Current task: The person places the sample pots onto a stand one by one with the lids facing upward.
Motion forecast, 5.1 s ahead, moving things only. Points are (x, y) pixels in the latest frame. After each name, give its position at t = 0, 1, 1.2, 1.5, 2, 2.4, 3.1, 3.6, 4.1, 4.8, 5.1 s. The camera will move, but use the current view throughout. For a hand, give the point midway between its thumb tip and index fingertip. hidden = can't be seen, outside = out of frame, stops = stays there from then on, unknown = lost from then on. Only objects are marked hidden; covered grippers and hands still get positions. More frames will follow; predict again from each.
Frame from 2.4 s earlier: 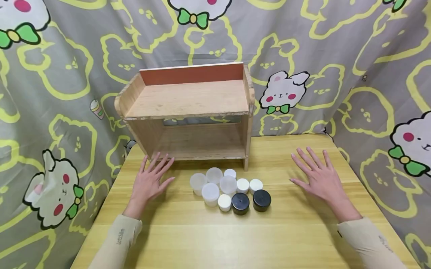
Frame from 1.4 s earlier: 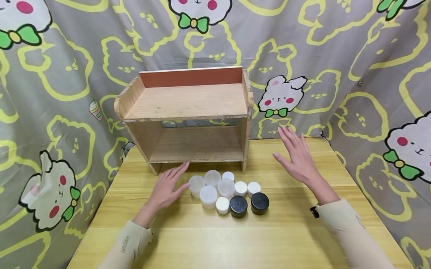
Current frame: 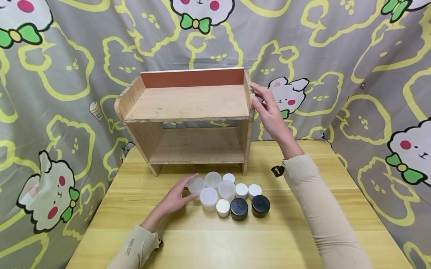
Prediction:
translucent plastic sample pot: (197, 187) (197, 186) (196, 185) (195, 183) (194, 173) (192, 160) (184, 134) (173, 103) (165, 83) (156, 76) (153, 81)
left hand: (198, 186) (198, 186) (197, 185) (195, 182) (194, 172) (191, 159) (181, 132) (170, 98) (161, 75) (152, 66) (149, 71)

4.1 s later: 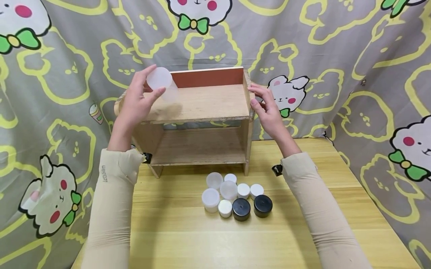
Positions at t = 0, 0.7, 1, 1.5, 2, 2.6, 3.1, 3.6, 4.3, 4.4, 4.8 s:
translucent plastic sample pot: (163, 84) (155, 78) (152, 83) (154, 86) (158, 86) stops
left hand: (159, 76) (151, 68) (147, 72) (148, 75) (150, 77) (149, 76) (148, 73) (171, 98) (215, 167) (218, 176) (218, 191)

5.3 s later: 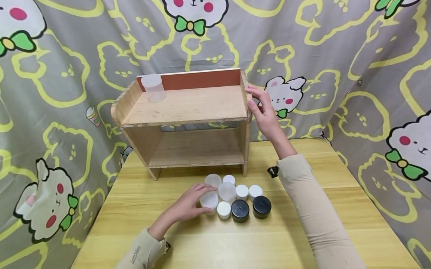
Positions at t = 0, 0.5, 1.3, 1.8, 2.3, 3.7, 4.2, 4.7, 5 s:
translucent plastic sample pot: (209, 201) (210, 201) (210, 201) (208, 200) (205, 195) (188, 152) (173, 126) (163, 108) (155, 100)
left hand: (215, 202) (216, 204) (216, 203) (213, 202) (210, 196) (189, 152) (170, 125) (160, 105) (151, 96)

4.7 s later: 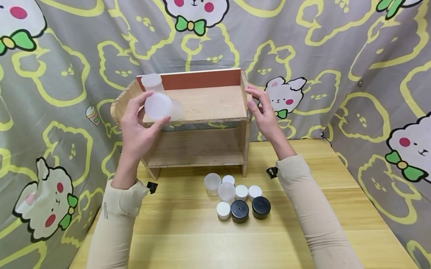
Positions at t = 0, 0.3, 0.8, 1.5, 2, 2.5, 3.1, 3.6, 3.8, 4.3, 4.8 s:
translucent plastic sample pot: (163, 108) (155, 99) (146, 93) (140, 91) (142, 93) (143, 95) stops
left hand: (160, 105) (151, 96) (144, 88) (136, 83) (137, 85) (137, 85) (137, 85) (138, 85) (138, 85) (138, 85) (135, 84)

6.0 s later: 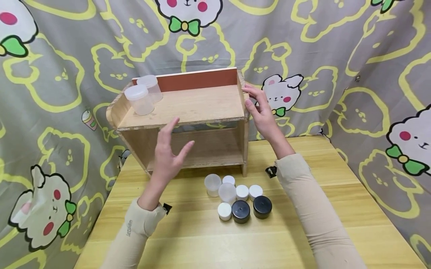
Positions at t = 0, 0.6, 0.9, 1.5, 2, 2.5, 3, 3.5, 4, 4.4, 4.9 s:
translucent plastic sample pot: (213, 185) (213, 185) (213, 185) (213, 185) (213, 184) (211, 183) (208, 177) (201, 169) (193, 159) (185, 148) (177, 132)
left hand: (185, 130) (211, 169) (212, 179) (213, 184) (214, 183) (212, 181) (208, 176) (201, 167) (193, 157) (184, 145) (173, 130)

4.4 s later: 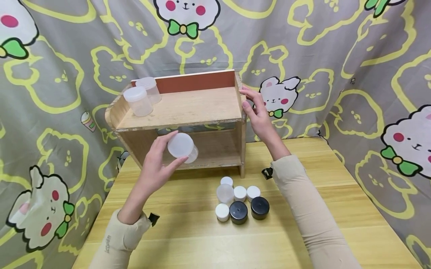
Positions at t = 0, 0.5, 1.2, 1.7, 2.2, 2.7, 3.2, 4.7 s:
translucent plastic sample pot: (183, 148) (175, 133) (167, 110) (165, 98) (162, 89) (167, 87) (169, 89) (170, 89)
left hand: (182, 146) (171, 131) (164, 106) (162, 92) (159, 84) (164, 81) stops

